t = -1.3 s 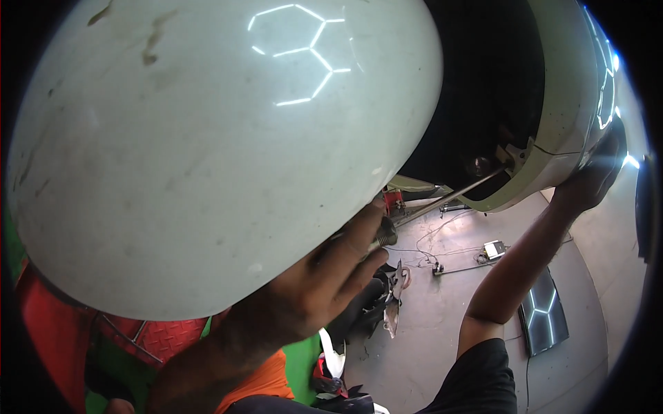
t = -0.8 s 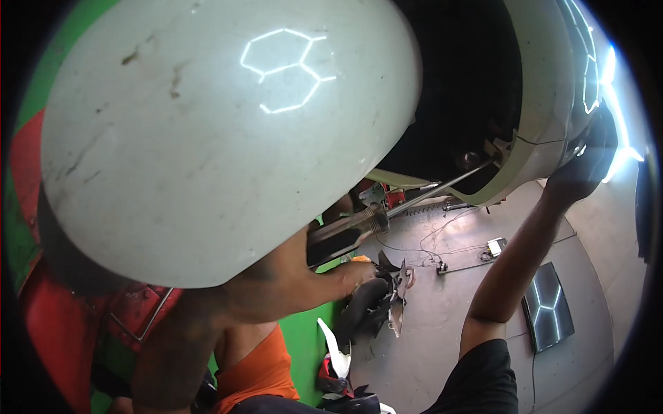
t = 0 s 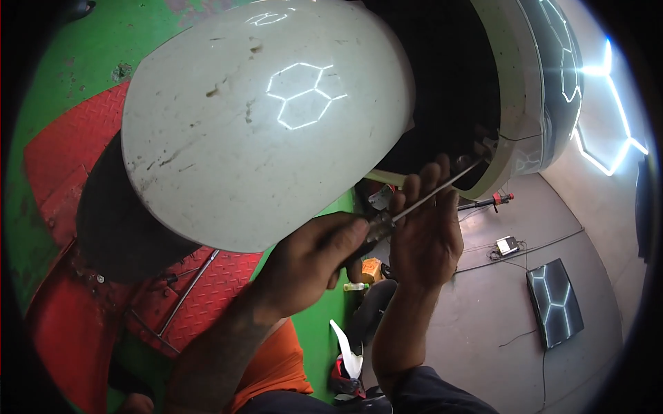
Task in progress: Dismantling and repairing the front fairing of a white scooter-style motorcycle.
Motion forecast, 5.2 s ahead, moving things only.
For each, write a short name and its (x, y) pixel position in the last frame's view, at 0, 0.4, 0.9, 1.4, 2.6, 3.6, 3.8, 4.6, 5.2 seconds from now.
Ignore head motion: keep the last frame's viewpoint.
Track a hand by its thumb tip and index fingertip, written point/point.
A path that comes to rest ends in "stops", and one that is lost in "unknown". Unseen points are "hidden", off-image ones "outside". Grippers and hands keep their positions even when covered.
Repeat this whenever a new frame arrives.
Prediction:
long screwdriver: (392, 220) (392, 219) (385, 212) (386, 212) (392, 219) (377, 202) (376, 207) (406, 167) (394, 178)
small metal fastener: (464, 162) hidden hidden hidden hidden hidden (428, 176) (435, 178) (413, 181)
left hand: (368, 238)/(362, 232) (352, 262)/(345, 223) (330, 248)/(333, 233) (341, 242)/(340, 212) (384, 243)/(361, 221) (350, 220)/(349, 208) (347, 225)/(347, 214) (429, 207)/(425, 191) (398, 195)/(392, 185)
right hand: (463, 201)/(443, 163) (452, 195)/(452, 169) (452, 188)/(446, 164) (456, 191)/(439, 159) (473, 163)/(467, 133) (455, 175)/(454, 143) (463, 185)/(451, 148) (447, 198)/(435, 188) (434, 178)/(434, 167)

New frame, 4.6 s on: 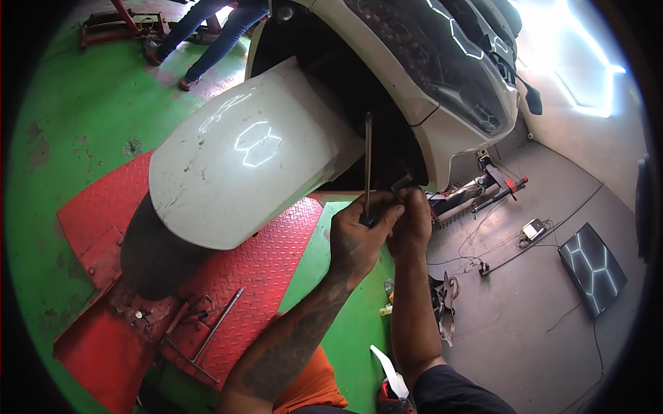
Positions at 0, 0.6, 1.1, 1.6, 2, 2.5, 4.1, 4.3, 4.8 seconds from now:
long screwdriver: (368, 181) (367, 194) (355, 196) (309, 292) (283, 282) (292, 287) (211, 65) (218, 58) (223, 57)
front wheel with white fender: (228, 176) (228, 176) (228, 176) (228, 176) (228, 176) (228, 176) (223, 202) (220, 188) (220, 188)
small metal fastener: (401, 183) (385, 192) (373, 198) (289, 251) (245, 284) (156, 322) hidden hidden hidden
left hand: (398, 210)/(393, 198) (373, 207)/(367, 201) (364, 208)/(358, 195) (316, 305)/(310, 302) (299, 307)/(292, 305) (301, 298)/(296, 298) (198, 87)/(204, 67) (211, 71)/(217, 52) (209, 81)/(216, 60)
right hand: (415, 197)/(403, 192) (401, 183)/(404, 174) (394, 177)/(384, 160) (292, 253)/(287, 250) (245, 284)/(248, 281) (166, 327)/(159, 315) (232, 147)/(230, 121) (270, 47)/(279, 44) (270, 15)/(261, 29)

